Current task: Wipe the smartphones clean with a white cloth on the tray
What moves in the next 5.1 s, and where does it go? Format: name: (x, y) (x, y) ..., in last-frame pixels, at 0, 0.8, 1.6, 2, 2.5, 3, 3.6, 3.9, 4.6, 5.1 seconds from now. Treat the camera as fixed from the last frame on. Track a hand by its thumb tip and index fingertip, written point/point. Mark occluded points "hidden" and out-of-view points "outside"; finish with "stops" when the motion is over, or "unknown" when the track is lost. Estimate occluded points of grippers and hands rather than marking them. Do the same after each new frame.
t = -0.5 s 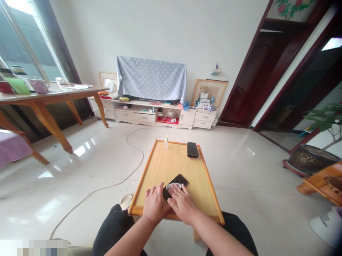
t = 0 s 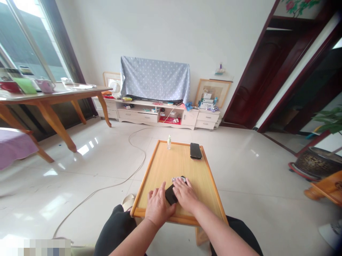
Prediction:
white cloth: (180, 180) (183, 181) (172, 193) (187, 182) (174, 189) (167, 193) (181, 176) (174, 183) (173, 195) (175, 179)
right hand: (174, 189)/(172, 182) (179, 191)/(177, 183) (170, 207)/(162, 197) (189, 182)/(185, 178) (177, 197)/(174, 193) (171, 203)/(164, 194) (179, 187)/(177, 179) (176, 194)/(172, 184) (178, 203)/(172, 195) (177, 189)/(173, 182)

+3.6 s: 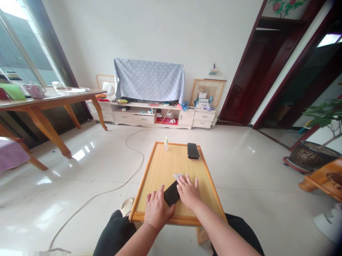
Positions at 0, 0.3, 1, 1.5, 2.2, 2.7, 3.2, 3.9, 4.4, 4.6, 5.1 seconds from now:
smartphone with blue-purple back: (174, 191) (175, 191) (177, 191) (175, 191) (178, 190) (178, 195) (177, 191) (177, 191) (176, 190) (178, 188) (179, 187)
white cloth: (178, 177) (172, 185) (171, 197) (172, 181) (175, 194) (186, 182) (182, 182) (182, 184) (183, 179) (170, 194) (170, 185)
left hand: (171, 205)/(164, 186) (169, 203)/(165, 187) (171, 205)/(166, 189) (171, 205)/(167, 190) (171, 201)/(172, 201) (170, 196)/(172, 203) (167, 193)/(168, 195) (173, 205)/(168, 189) (172, 205)/(168, 189) (169, 203)/(168, 187) (174, 203)/(172, 194)
right hand: (177, 188)/(174, 180) (174, 196)/(170, 186) (176, 205)/(170, 197) (175, 191)/(171, 184) (178, 199)/(173, 197) (189, 183)/(186, 183) (185, 188)/(181, 188) (183, 194)/(180, 186) (183, 187)/(180, 181) (172, 200)/(164, 193) (174, 191)/(170, 185)

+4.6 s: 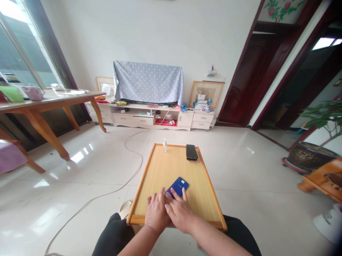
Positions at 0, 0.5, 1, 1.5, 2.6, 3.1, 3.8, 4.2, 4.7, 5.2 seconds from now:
smartphone with blue-purple back: (176, 190) (177, 188) (177, 190) (180, 191) (185, 234) outside outside outside outside outside
white cloth: (167, 196) (168, 186) (177, 191) (188, 181) (204, 220) outside (222, 244) (224, 236) (237, 241) (240, 238)
left hand: (167, 205)/(165, 189) (172, 205)/(170, 196) (173, 205)/(170, 195) (175, 202)/(173, 201) (175, 253)/(176, 242) outside outside outside outside outside
right hand: (169, 202)/(162, 195) (172, 193)/(168, 186) (180, 204)/(174, 193) (191, 179)/(188, 180) (204, 223)/(194, 214) outside/(190, 255) (225, 255)/(209, 222) (229, 249)/(211, 228) (247, 245)/(228, 224) (245, 237)/(227, 225)

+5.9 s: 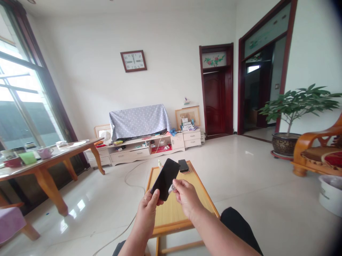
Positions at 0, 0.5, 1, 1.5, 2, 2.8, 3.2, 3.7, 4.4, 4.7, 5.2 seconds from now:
smartphone with blue-purple back: (165, 180) (164, 178) (166, 180) (164, 183) (167, 185) (169, 198) (169, 207) (166, 205) (163, 202) (163, 199) (160, 199)
white cloth: (172, 188) (170, 188) (177, 176) (171, 175) (176, 170) (170, 183) (173, 201) (173, 198) (164, 189) (167, 185) (161, 196)
left hand: (159, 192)/(162, 192) (159, 190)/(161, 197) (160, 192)/(161, 200) (159, 193)/(161, 199) (162, 194)/(165, 199) (167, 198)/(167, 205) (165, 202)/(159, 210) (166, 198)/(168, 197) (166, 204)/(169, 209) (166, 203)/(168, 206) (163, 203)/(164, 208)
right hand: (177, 177)/(176, 183) (171, 177)/(172, 183) (178, 169)/(178, 174) (174, 180)/(172, 182) (176, 177)/(177, 179) (172, 182)/(171, 185) (172, 199)/(172, 203) (173, 191)/(175, 196) (167, 190)/(163, 191) (167, 190)/(164, 189) (164, 197)/(160, 194)

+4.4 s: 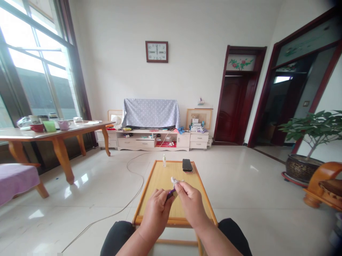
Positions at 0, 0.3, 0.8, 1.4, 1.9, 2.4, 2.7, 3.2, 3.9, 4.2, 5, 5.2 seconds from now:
smartphone with blue-purple back: (170, 194) (171, 191) (168, 190) (168, 215) (177, 196) (173, 192) (173, 193) (174, 195) (180, 188) (176, 193) (177, 192) (177, 187)
white cloth: (174, 182) (177, 178) (170, 188) (177, 189) (192, 178) (171, 191) (182, 179) (183, 180) (169, 192) (184, 177) (187, 174) (171, 193)
left hand: (174, 197)/(175, 202) (173, 196)/(175, 199) (170, 195)/(170, 200) (174, 197)/(176, 201) (173, 202)/(173, 209) (173, 201)/(173, 208) (172, 201)/(172, 205) (172, 201)/(171, 208) (177, 199)/(177, 204) (174, 201)/(174, 207) (174, 202)/(175, 204) (173, 200)/(175, 201)
right hand: (177, 184)/(172, 184) (178, 183)/(173, 182) (174, 190)/(169, 185) (176, 192)/(173, 186) (192, 181)/(192, 176) (175, 197)/(170, 188) (183, 184)/(180, 180) (184, 183)/(181, 179) (175, 194)/(168, 190) (185, 181)/(183, 182) (187, 181)/(185, 182) (178, 194)/(174, 196)

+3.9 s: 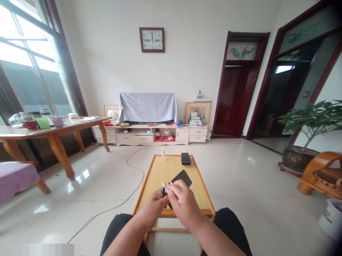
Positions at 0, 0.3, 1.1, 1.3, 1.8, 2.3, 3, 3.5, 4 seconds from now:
smartphone with blue-purple back: (177, 183) (174, 189) (174, 188) (174, 183) (172, 183) (171, 188) (173, 193) (172, 191) (169, 186)
white cloth: (166, 188) (182, 172) (185, 169) (168, 188) (173, 187) (181, 175) (188, 185) (187, 186) (183, 195)
left hand: (174, 194)/(175, 200) (171, 196)/(172, 202) (171, 198)/(172, 199) (170, 196)/(172, 196) (167, 193)/(169, 195) (168, 196)/(170, 197) (165, 193)/(168, 192) (163, 190)/(162, 191) (161, 172)/(163, 178)
right hand: (172, 189)/(165, 186) (183, 176)/(181, 177) (185, 176)/(183, 177) (175, 189)/(172, 191) (178, 190)/(175, 192) (183, 180)/(180, 181) (187, 180)/(185, 181) (186, 182)/(185, 185) (183, 189)/(184, 193)

